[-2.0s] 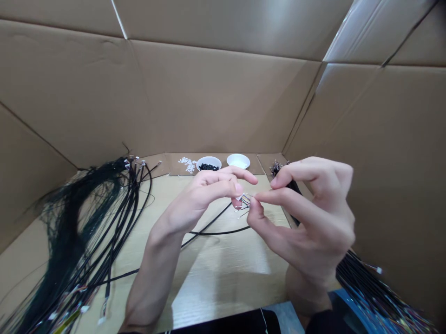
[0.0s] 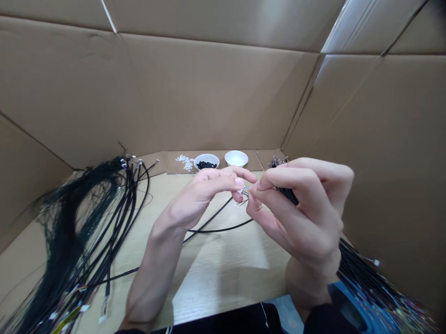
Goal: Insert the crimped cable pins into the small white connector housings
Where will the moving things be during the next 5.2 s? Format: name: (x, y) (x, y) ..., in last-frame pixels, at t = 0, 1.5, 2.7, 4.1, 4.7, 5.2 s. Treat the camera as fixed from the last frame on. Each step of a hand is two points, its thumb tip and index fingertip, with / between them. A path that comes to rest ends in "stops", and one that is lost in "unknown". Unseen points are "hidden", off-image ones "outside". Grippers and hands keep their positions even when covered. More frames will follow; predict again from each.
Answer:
black cable with crimped pins: (237, 226) (228, 224) (237, 239) (236, 243) (236, 250) (240, 242)
small white connector housing: (242, 189) (237, 186) (244, 187) (250, 190) (244, 195) (252, 193)
left hand: (249, 183)/(237, 208) (242, 181)/(233, 203) (236, 200)/(241, 209) (249, 184)/(245, 169) (253, 192)/(252, 198) (257, 186)/(251, 193)
right hand: (262, 188)/(247, 198) (252, 185)/(241, 190) (254, 203)/(248, 235) (252, 197)/(254, 214) (262, 195)/(263, 212) (268, 189)/(265, 213)

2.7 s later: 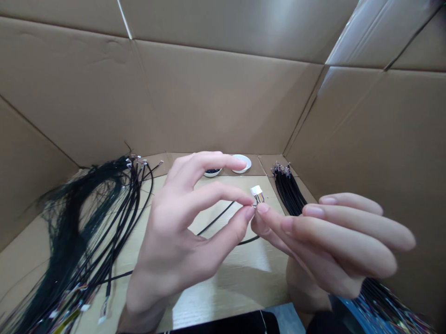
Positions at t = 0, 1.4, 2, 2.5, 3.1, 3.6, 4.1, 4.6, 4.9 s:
black cable with crimped pins: (249, 240) (248, 244) (248, 251) (251, 243) (251, 236) (242, 228) (238, 237) (237, 237) (231, 242)
small white connector housing: (256, 190) (261, 193) (256, 198) (262, 196) (262, 195) (257, 188) (252, 180) (321, 178) (308, 196)
left hand: (248, 203)/(254, 210) (261, 187)/(256, 172) (264, 195)/(264, 201) (267, 190)/(261, 196) (267, 190)/(260, 197) (265, 188)/(257, 192) (256, 172)/(255, 180) unknown
right hand: (265, 206)/(259, 237) (262, 200)/(266, 216) (272, 198)/(275, 215) (278, 193)/(277, 216) (275, 188)/(274, 206) (266, 183)/(262, 194) (247, 191)/(244, 210) (315, 170)/(301, 174) unknown

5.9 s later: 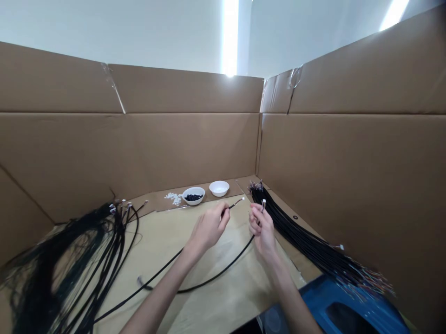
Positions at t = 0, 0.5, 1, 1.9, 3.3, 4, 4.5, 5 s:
black cable with crimped pins: (215, 276) (232, 258) (232, 257) (215, 272) (209, 298) (208, 298) (211, 321) (223, 320)
black cable with fitted connectors: (157, 274) (142, 292) (131, 305) (145, 282) stops
small white connector housing: (264, 201) (264, 185) (269, 192) (255, 189) (240, 219) (239, 230) (241, 213) (238, 218)
left hand: (228, 212)/(228, 217) (223, 237)/(230, 242) (222, 253)/(233, 243) (214, 208)/(215, 211) (230, 230)/(226, 221) (229, 243)/(228, 235) (232, 238)/(236, 239) (237, 238)/(238, 235)
right hand: (253, 207)/(251, 209) (247, 199)/(249, 210) (248, 207)/(246, 218) (253, 197)/(245, 205) (236, 227)/(234, 234) (234, 239)/(235, 246) (242, 216)/(240, 224) (239, 228)/(241, 231)

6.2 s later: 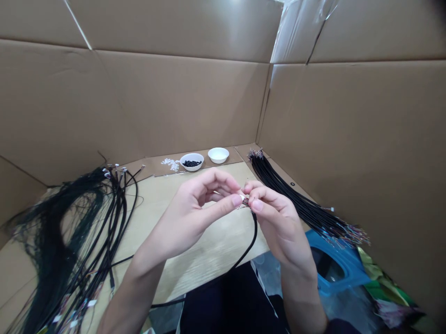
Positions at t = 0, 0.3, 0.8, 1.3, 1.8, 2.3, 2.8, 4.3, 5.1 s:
black cable with crimped pins: (231, 270) (225, 268) (223, 267) (226, 266) (221, 264) (216, 263) (218, 267) (225, 263) (219, 250)
small white connector housing: (242, 196) (242, 195) (243, 206) (244, 208) (243, 196) (245, 196) (250, 197) (258, 200) (256, 196)
left hand: (246, 199)/(243, 196) (243, 197)/(241, 198) (247, 204)/(231, 188) (249, 204)/(238, 187) (249, 194)/(237, 191) (250, 203)/(249, 192) (256, 200)/(256, 194) (262, 202)/(259, 195) (267, 205)/(260, 194)
right hand: (247, 202)/(251, 210) (247, 202)/(249, 211) (258, 207)/(258, 220) (261, 211)/(262, 224) (251, 201)/(248, 214) (255, 204)/(254, 213) (260, 205)/(260, 214) (258, 208)/(267, 222) (271, 196)/(264, 210)

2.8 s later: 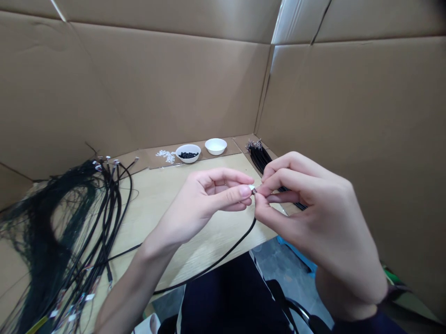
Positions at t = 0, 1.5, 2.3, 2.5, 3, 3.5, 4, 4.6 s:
black cable with crimped pins: (217, 263) (225, 259) (219, 245) (219, 244) (223, 244) (226, 245) stops
black cable with fitted connectors: (136, 247) (136, 247) (136, 247) (136, 247) (136, 247) (136, 247) (136, 247) (190, 237)
small white connector housing: (251, 187) (259, 191) (258, 187) (261, 189) (257, 181) (264, 189) (272, 170) (272, 177)
left hand: (258, 191)/(257, 184) (264, 193)/(261, 186) (270, 196)/(262, 184) (275, 200)/(263, 188) (264, 186)/(257, 178) (268, 197)/(267, 190) (219, 175)/(216, 173) (236, 190)/(233, 188)
right hand: (262, 196)/(262, 206) (260, 199)/(270, 214) (274, 186)/(266, 201) (276, 186)/(269, 203) (273, 191)/(267, 193) (275, 192)/(270, 202) (274, 170)/(271, 176) (262, 172)/(259, 177)

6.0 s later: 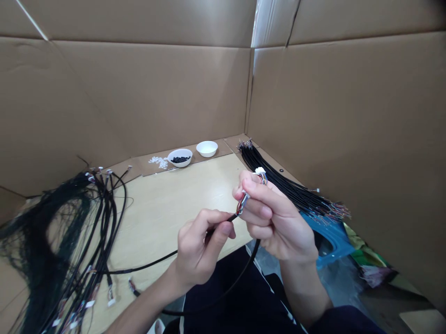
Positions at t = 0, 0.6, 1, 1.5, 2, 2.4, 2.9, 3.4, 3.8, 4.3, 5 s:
black cable with crimped pins: (226, 293) (217, 303) (218, 283) (236, 262) (246, 277) (244, 282) (244, 281) (262, 274) (258, 279) (266, 285) (264, 294)
black cable with fitted connectors: (160, 260) (159, 263) (162, 263) (166, 251) stops
small white connector housing: (260, 171) (254, 173) (259, 169) (270, 171) (254, 178) (250, 182) (240, 192) (235, 205) (236, 209) (241, 231) (235, 251)
left hand: (228, 226)/(233, 223) (224, 228)/(230, 226) (221, 210)/(224, 211) (235, 178)/(237, 173) (249, 186)/(255, 185) (236, 191)/(251, 194) (227, 194)/(237, 207) (226, 208)/(235, 216) (231, 212)/(236, 218) (240, 234)/(242, 216) (231, 244)/(204, 248)
right hand: (240, 175)/(248, 200) (234, 178)/(241, 205) (245, 182)/(242, 175) (273, 180)/(271, 187) (260, 187)/(259, 192) (257, 190)/(256, 195) (244, 200)/(243, 205) (234, 221)/(236, 216) (239, 221)/(239, 220) (243, 241)/(244, 245) (245, 247)/(247, 259)

